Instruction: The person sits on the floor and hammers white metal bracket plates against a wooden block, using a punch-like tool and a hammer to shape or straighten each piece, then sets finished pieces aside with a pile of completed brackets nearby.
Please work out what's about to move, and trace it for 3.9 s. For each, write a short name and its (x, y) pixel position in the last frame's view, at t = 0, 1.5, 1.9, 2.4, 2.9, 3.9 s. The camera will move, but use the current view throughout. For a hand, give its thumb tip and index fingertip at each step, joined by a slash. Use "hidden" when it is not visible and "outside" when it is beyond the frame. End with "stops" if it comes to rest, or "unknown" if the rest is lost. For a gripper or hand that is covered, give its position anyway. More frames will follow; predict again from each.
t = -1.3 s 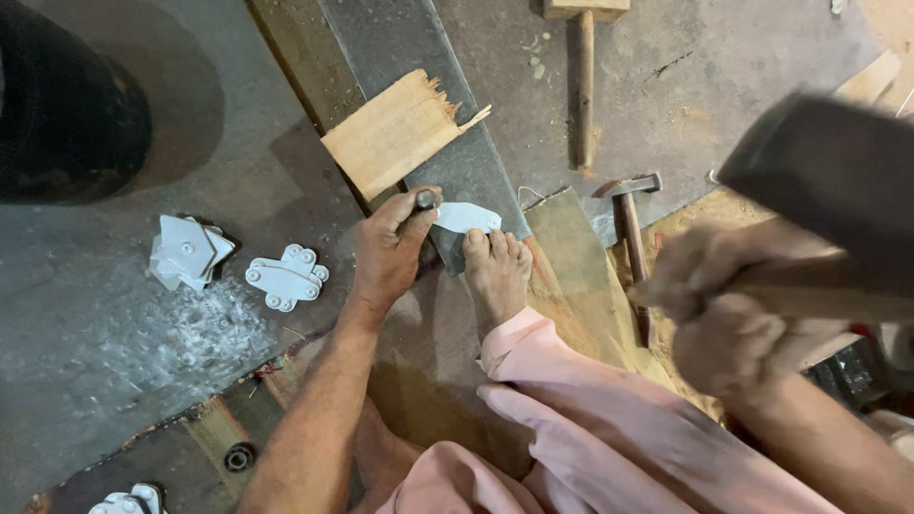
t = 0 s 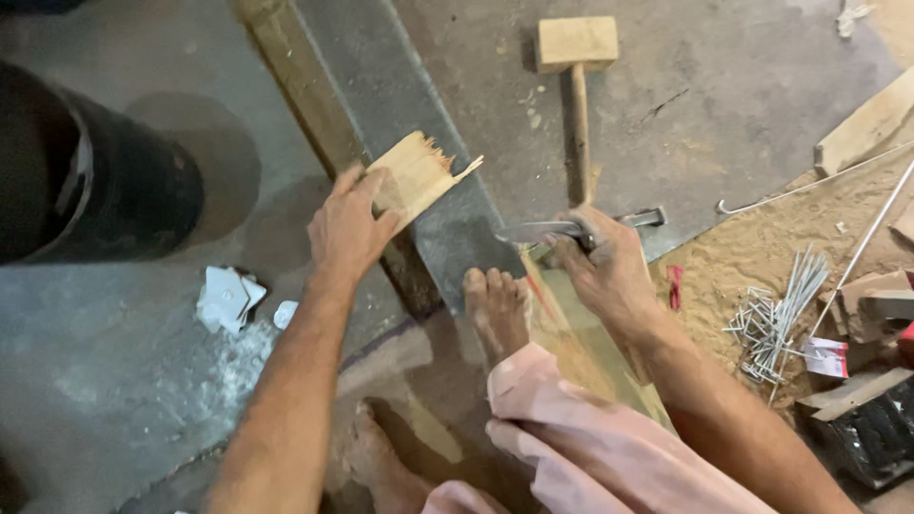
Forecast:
cross-peen hammer with light wooden handle: hidden (590, 252) (590, 252) (590, 252) (576, 257) (554, 205)
steel punch: hidden (418, 256) (430, 263) (425, 211) (433, 209) (456, 218)
splintered wooden block: (414, 177) (478, 256) stops
white oval bracket plate: (526, 233) (443, 240) (458, 257) (453, 257) (440, 264) (440, 264)
left hand: (401, 215)/(378, 174) (440, 246)/(422, 233) (440, 250)/(429, 249) (442, 216)/(443, 199) (444, 215)/(448, 199) (455, 230)/(456, 209)
right hand: (553, 236)/(555, 223) (435, 211)/(437, 196) (447, 230)/(450, 217) (459, 223)/(474, 196) (570, 254)/(590, 244) (557, 266)/(580, 263)

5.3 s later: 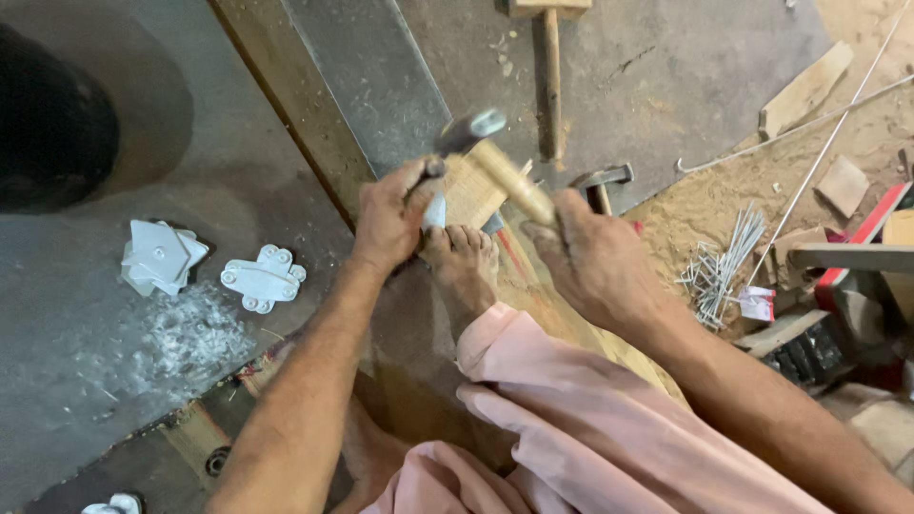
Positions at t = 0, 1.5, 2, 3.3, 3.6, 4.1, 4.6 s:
cross-peen hammer with light wooden handle: (500, 167) (506, 187) (589, 162) (618, 170) (528, 185) (661, 184) (605, 217)
steel punch: (433, 170) (442, 183) (448, 200) (435, 192) (435, 192) (437, 195) (442, 203)
left hand: (434, 179)/(432, 157) (440, 195)/(442, 170) (441, 203)/(446, 182) (441, 201)/(438, 181) (439, 205)/(436, 187) (437, 208)/(439, 187) (440, 215)/(442, 190)
right hand: (537, 234)/(563, 228) (538, 239)/(559, 230) (583, 248)/(587, 246) (576, 252)/(587, 247) (551, 257)/(570, 254) (594, 264)/(590, 272) (568, 268)/(574, 284)

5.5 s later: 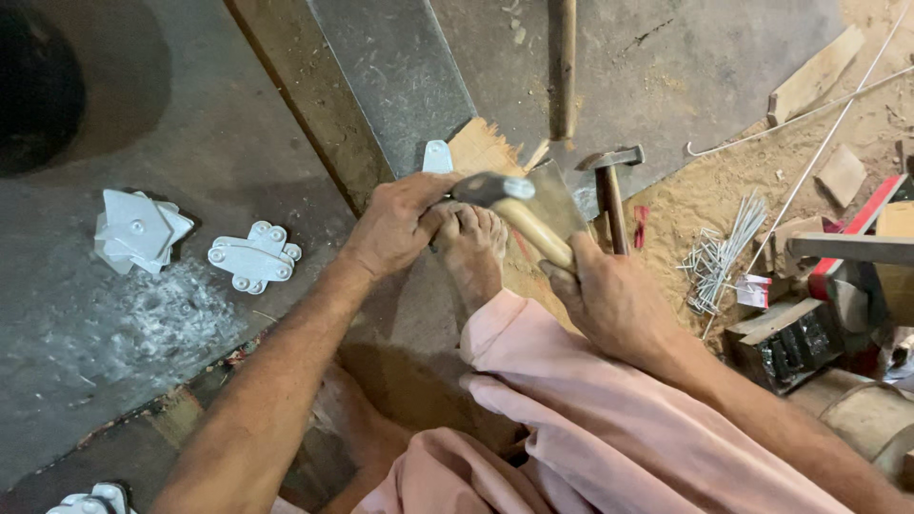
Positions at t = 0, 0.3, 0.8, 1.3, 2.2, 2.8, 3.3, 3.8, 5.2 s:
cross-peen hammer with light wooden handle: (521, 218) (744, 261) (690, 238) (551, 225) (588, 274) (588, 274) (588, 274) (598, 210) (563, 140)
steel punch: (446, 197) (453, 189) (458, 198) (460, 205) (360, 156) (362, 132) (427, 122) (444, 126) (455, 141)
white oval bracket plate: (437, 163) (437, 163) (437, 163) (437, 163) (454, 132) (455, 175) stops
left hand: (452, 204)/(458, 176) (454, 203)/(454, 182) (457, 212)/(458, 188) (459, 216)/(463, 193) (414, 154)/(402, 154) (394, 111)/(393, 123) (438, 136)/(444, 118) (450, 140)/(454, 119) (457, 151)/(463, 123)
right hand: (570, 266)/(586, 259) (621, 279)/(627, 270) (590, 270)/(587, 269) (576, 270)/(588, 272) (484, 123)/(475, 129) (444, 139)/(440, 130) (494, 123)/(492, 103) (583, 248)/(603, 253) (570, 214)/(591, 207)

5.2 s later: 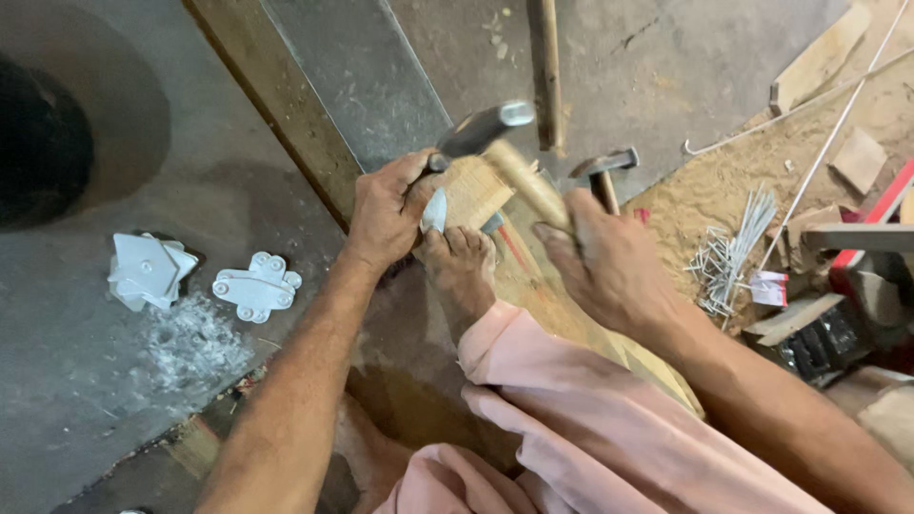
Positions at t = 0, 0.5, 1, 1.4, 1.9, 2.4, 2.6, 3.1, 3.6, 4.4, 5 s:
cross-peen hammer with light wooden handle: (514, 167) (587, 137) (764, 147) (753, 142) (553, 204) (590, 207) (535, 209) (715, 210) (738, 277) (767, 222) (507, 231)
steel punch: (434, 164) (439, 169) (441, 174) (443, 178) (445, 188) (438, 182) (435, 182) (438, 187) (443, 195) (442, 197) (436, 208)
left hand: (437, 174)/(441, 147) (438, 180)/(438, 156) (441, 189)/(443, 165) (443, 192)/(444, 169) (436, 201)/(444, 175) (438, 196)/(438, 171) (440, 198)/(434, 171) (436, 204)/(438, 181) (439, 209)/(442, 182) (438, 212)/(441, 186) (441, 217)/(446, 193)
right hand: (552, 229)/(574, 220) (592, 239)/(606, 237) (603, 240)/(615, 246) (640, 241)/(639, 253) (568, 255)/(585, 256) (595, 237)/(597, 246) (573, 276)/(589, 264) (583, 276)/(589, 281) (598, 275)/(602, 283) (632, 285)/(640, 300) (570, 282)/(578, 281)

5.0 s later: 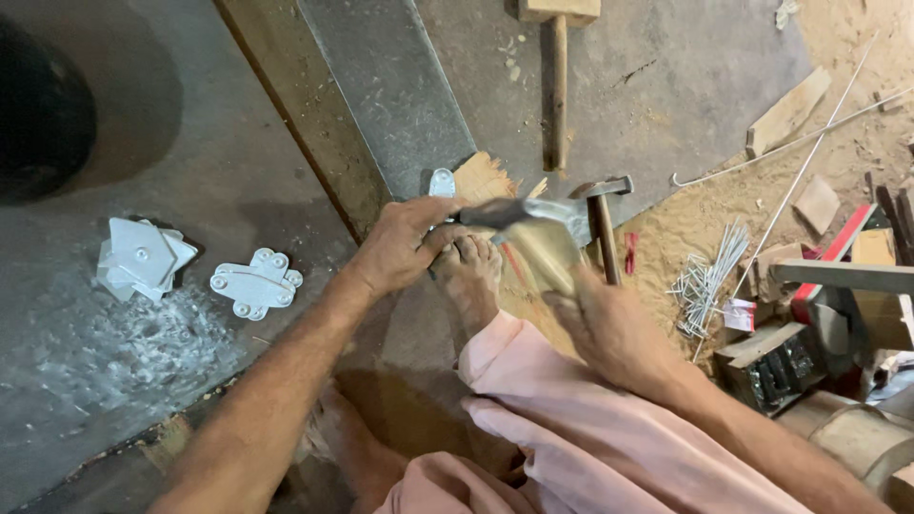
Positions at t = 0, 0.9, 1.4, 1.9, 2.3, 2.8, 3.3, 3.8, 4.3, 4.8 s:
cross-peen hammer with light wooden handle: (536, 243) (540, 247) (543, 252) (584, 257) (631, 189) (621, 202) (579, 264) (575, 266) (573, 266) (644, 308)
steel punch: (454, 217) (460, 224) (454, 214) (452, 212) (439, 177) (401, 174) (360, 232) (138, 369) (212, 295) (206, 309)
splintered wooden block: (481, 183) (481, 183) (481, 183) (481, 183) (481, 183) (481, 183) (481, 183) (481, 183) (481, 183) (469, 216)
white oval bracket plate: (443, 190) (443, 190) (443, 190) (443, 190) (443, 190) (453, 204) (393, 227) (130, 357) (125, 373) (125, 373)
left hand: (459, 226)/(465, 204) (463, 234)/(467, 210) (456, 222)/(462, 201) (448, 222)/(455, 198) (441, 187)/(448, 173) (438, 179)/(426, 168) (381, 224)/(367, 215) (151, 361)/(121, 360) (245, 289)/(203, 279) (257, 288)/(210, 290)
right hand: (575, 297)/(581, 296) (578, 302)/(586, 305) (565, 310)/(581, 307) (575, 296)/(574, 294) (621, 267)/(621, 267) (587, 242)/(581, 278) (555, 280)/(567, 313) (557, 283)/(569, 310) (556, 285)/(566, 319) (505, 220)/(458, 172)

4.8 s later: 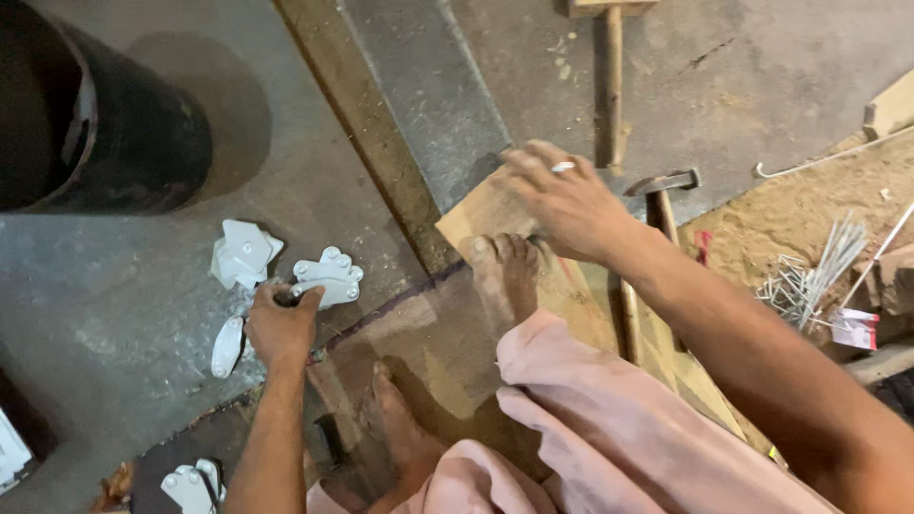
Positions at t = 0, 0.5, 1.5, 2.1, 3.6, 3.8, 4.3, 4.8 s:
cross-peen hammer with light wooden handle: (628, 297) (628, 297) (628, 297) (628, 297) (624, 268) (640, 252) (665, 166) (726, 133)
steel punch: (284, 297) (234, 324) (424, 231) (432, 201) (484, 176) (474, 162) (485, 168) (486, 168)
splintered wooden block: (490, 214) (481, 178) (519, 204) stops
white oval bracket plate: (324, 291) (277, 292) (479, 210) (472, 181) (484, 216) stops
left hand: (324, 281)/(288, 281) (270, 288)/(250, 298) (456, 241)/(456, 227) (461, 203)/(445, 167) (487, 187)/(488, 165) (483, 175)/(488, 154) (486, 178)/(489, 157) (489, 180)/(491, 162)
right hand: (541, 219)/(492, 173) (542, 207)/(508, 194) (497, 179)/(489, 182) (475, 153)/(492, 139) (608, 296)/(632, 301) (635, 280)/(656, 280) (646, 234)/(661, 226) (660, 213)/(650, 216)

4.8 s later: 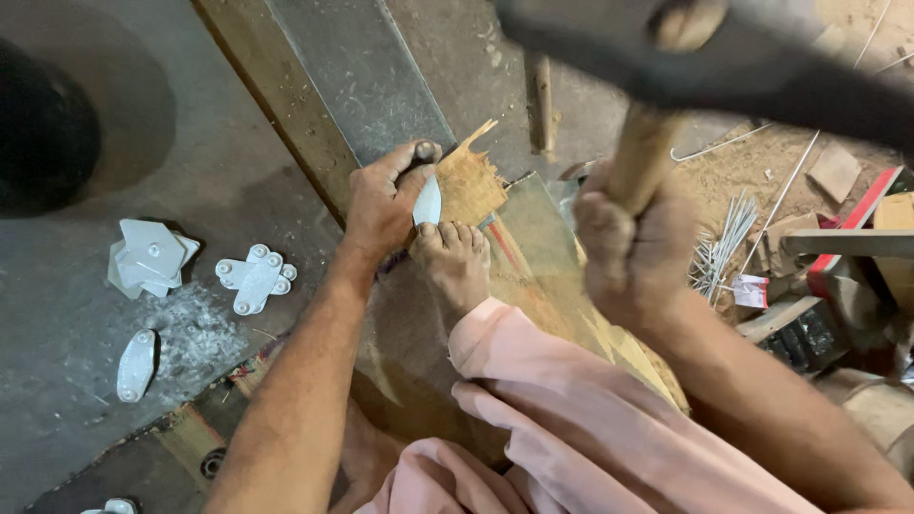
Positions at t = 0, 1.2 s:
cross-peen hammer with light wooden handle: (660, 103) (567, 117)
right hand: (600, 187)/(590, 191) (585, 221)/(591, 222)

